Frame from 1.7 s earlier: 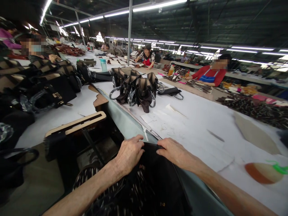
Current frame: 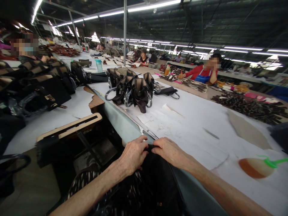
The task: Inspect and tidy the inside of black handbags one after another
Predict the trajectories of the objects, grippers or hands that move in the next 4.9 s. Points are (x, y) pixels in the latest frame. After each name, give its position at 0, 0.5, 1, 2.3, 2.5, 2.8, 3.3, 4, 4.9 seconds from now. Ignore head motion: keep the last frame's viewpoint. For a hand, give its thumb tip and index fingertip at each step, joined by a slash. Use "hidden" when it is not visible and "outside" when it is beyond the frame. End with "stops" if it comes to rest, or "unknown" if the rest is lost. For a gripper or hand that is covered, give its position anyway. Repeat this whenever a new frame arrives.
black handbag with wrapped handles: (155, 183) (155, 181) (153, 179) (149, 181) (146, 179) (145, 177) (142, 177) (137, 172) (137, 184)
left hand: (145, 152)/(149, 152) (143, 149)/(146, 152) (142, 148)/(144, 152) (140, 148)/(142, 139) (137, 153)/(138, 138) (132, 162)/(134, 147) (130, 150)/(134, 152) (117, 165)/(120, 149) (116, 168)/(121, 162)
right hand: (154, 150)/(156, 154) (153, 150)/(155, 154) (149, 148)/(150, 150) (143, 153)/(142, 147) (143, 148)/(144, 150) (142, 147)/(147, 151) (140, 147)/(140, 150) (136, 135)/(139, 139) (153, 152)/(160, 157)

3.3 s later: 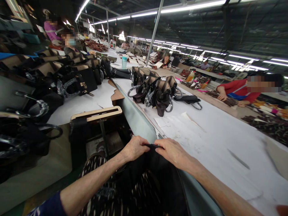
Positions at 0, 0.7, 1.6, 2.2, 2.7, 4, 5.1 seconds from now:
black handbag with wrapped handles: (158, 181) (152, 174) (157, 186) (159, 193) (159, 195) (160, 205) (162, 206)
left hand: (148, 150)/(151, 153) (135, 160)/(138, 146) (139, 163)/(142, 159) (142, 162)/(143, 165) (141, 163)/(144, 163) (144, 171)/(155, 173) (135, 176)/(145, 163)
right hand: (158, 149)/(157, 153) (155, 137)/(157, 141) (175, 160)/(183, 168) (177, 166)/(186, 176) (177, 168)/(187, 177) (173, 179)/(182, 185) (168, 178)/(180, 185)

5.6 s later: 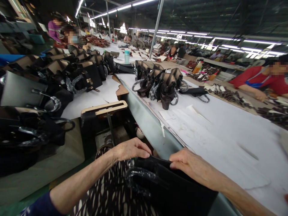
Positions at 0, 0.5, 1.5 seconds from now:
right hand: (172, 165)/(184, 170) (168, 162)/(181, 170) (155, 160)/(164, 164)

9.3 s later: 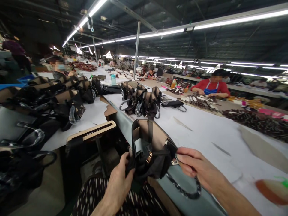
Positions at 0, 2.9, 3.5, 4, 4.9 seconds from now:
black handbag with wrapped handles: (152, 151) (161, 168) (169, 169) (171, 182) (168, 189)
left hand: (133, 170)/(133, 156) (147, 191)/(151, 196) (149, 155)/(148, 157) (149, 167)/(148, 169) (156, 165)/(154, 173)
right hand: (178, 156)/(176, 156) (183, 171)/(186, 173) (193, 183)/(189, 175) (194, 181)/(193, 178) (189, 190)/(188, 181)

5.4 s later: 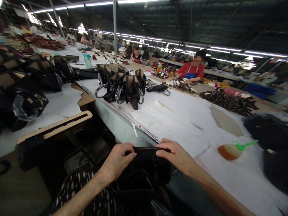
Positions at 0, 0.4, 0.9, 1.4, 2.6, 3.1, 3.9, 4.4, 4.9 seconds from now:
black handbag with wrapped handles: (144, 174) (143, 174) (143, 174) (145, 173) (152, 168) (153, 168) (152, 169) stops
left hand: (135, 154)/(133, 162) (134, 154)/(133, 160) (133, 152)/(131, 157) (119, 164)/(125, 151) (129, 144)/(129, 146) (129, 142)/(129, 145) (132, 141)/(137, 145) (135, 144)/(140, 146) (134, 146)/(140, 148)
right hand: (157, 152)/(160, 159) (156, 150)/(160, 158) (156, 149)/(161, 157) (159, 148)/(162, 156) (166, 150)/(171, 158) (167, 150)/(170, 159) (169, 146)/(173, 156) (166, 145)/(162, 148) (156, 145)/(160, 152)

